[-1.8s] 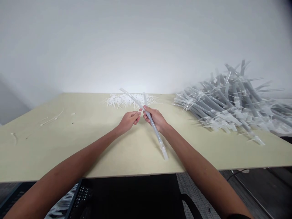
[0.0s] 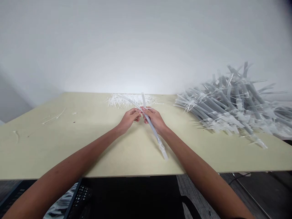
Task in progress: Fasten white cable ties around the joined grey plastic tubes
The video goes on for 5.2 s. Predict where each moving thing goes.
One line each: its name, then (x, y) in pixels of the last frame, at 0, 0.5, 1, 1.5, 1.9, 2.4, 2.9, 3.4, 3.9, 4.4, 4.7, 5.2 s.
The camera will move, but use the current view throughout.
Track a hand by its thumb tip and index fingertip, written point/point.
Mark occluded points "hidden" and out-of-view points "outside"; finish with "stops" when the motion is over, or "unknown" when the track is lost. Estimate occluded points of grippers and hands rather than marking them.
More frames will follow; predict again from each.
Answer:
left hand: (141, 111)/(141, 115) (142, 112)/(141, 115) (142, 112)/(143, 120) (142, 115)/(141, 126) (139, 110)/(142, 118) (138, 109)/(139, 113) (138, 109)/(139, 113) (141, 112)/(141, 116) (142, 112)/(142, 115) (142, 112)/(141, 115) (142, 111)/(142, 115) (138, 109)/(138, 111)
right hand: (144, 108)/(141, 109) (144, 108)/(142, 115) (146, 106)/(143, 112) (142, 111)/(142, 115) (146, 109)/(144, 115) (144, 113)/(140, 110) (140, 115)/(155, 99) (143, 110)/(141, 115) (144, 109)/(142, 115) (143, 109)/(141, 114) (143, 109)/(142, 114) (146, 111)/(145, 110)

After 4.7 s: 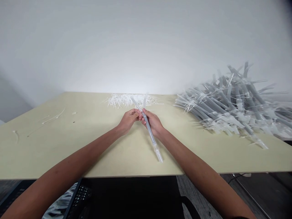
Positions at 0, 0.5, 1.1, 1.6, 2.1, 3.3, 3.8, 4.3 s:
left hand: (141, 111)/(142, 115) (137, 109)/(138, 111) (138, 109)/(140, 111) (136, 109)/(136, 110) (138, 110)/(137, 114) (138, 109)/(139, 116) (138, 111)/(137, 120) (135, 112)/(136, 117)
right hand: (143, 109)/(142, 114) (146, 111)/(144, 110) (142, 112)/(141, 107) (145, 108)/(149, 111) (140, 112)/(140, 116) (140, 113)/(143, 118) (145, 108)/(144, 111) (147, 109)/(146, 110)

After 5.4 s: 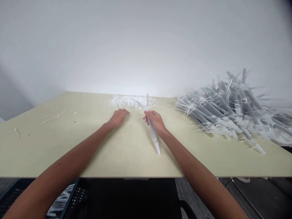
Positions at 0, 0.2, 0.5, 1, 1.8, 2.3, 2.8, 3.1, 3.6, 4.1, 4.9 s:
white cable tie: hidden (127, 119) (127, 118) (136, 113) (139, 111) (141, 112) (142, 115) (142, 115) (141, 117) (142, 116) (141, 114)
left hand: (129, 116)/(129, 113) (130, 117)/(129, 114) (129, 118)/(128, 114) (132, 114)/(131, 114) (136, 113)/(138, 112) (138, 114)/(140, 112) (141, 114)/(141, 117) (141, 114)/(141, 118) (140, 114)/(140, 118) stops
right hand: (146, 111)/(146, 113) (145, 112)/(146, 114) (148, 111)/(144, 114) (147, 110)/(144, 112) (152, 111)/(145, 112) (150, 109)/(143, 112) (144, 112)/(141, 116) (144, 112)/(142, 115) (142, 114)/(143, 115) (143, 113)/(143, 114) (144, 112)/(144, 115)

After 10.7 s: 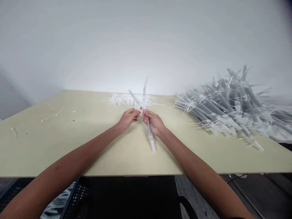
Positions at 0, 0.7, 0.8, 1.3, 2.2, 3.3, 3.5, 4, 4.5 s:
left hand: (140, 111)/(139, 115) (141, 113)/(140, 117) (142, 114)/(140, 117) (141, 112)/(142, 115) (143, 112)/(145, 118) (138, 109)/(140, 117) (139, 109)/(140, 119) (140, 114)/(139, 123) (142, 114)/(142, 122)
right hand: (144, 112)/(143, 111) (143, 110)/(143, 113) (143, 110)/(143, 115) (148, 106)/(143, 109) (144, 109)/(140, 110) (147, 107)/(144, 110) (146, 107)/(142, 110) (143, 111)/(143, 116) (146, 110)/(142, 114)

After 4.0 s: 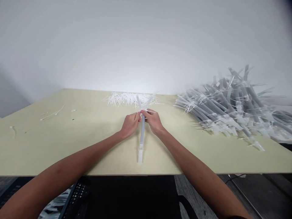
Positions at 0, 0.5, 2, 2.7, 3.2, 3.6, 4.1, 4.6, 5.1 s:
Y-shaped grey plastic tube assembly: (143, 117) (144, 116) (151, 113) (150, 111) (160, 100) (154, 101) (150, 99) stops
white cable tie: hidden hidden hidden hidden (137, 119) (141, 118) (142, 116) (143, 116) (145, 117)
left hand: (141, 113)/(139, 122) (142, 113)/(142, 122) (134, 116)/(137, 113) (136, 118)/(141, 114) (137, 120)/(138, 117) (138, 119)/(137, 117) (139, 117)/(141, 116) (139, 118)/(142, 118) (145, 120)/(145, 120)
right hand: (143, 110)/(143, 115) (146, 109)/(142, 113) (149, 107)/(148, 108) (150, 108)/(147, 106) (157, 102)/(154, 100) (150, 105)/(146, 103) (147, 108)/(143, 109) (147, 110)/(147, 113) (147, 111)/(148, 115)

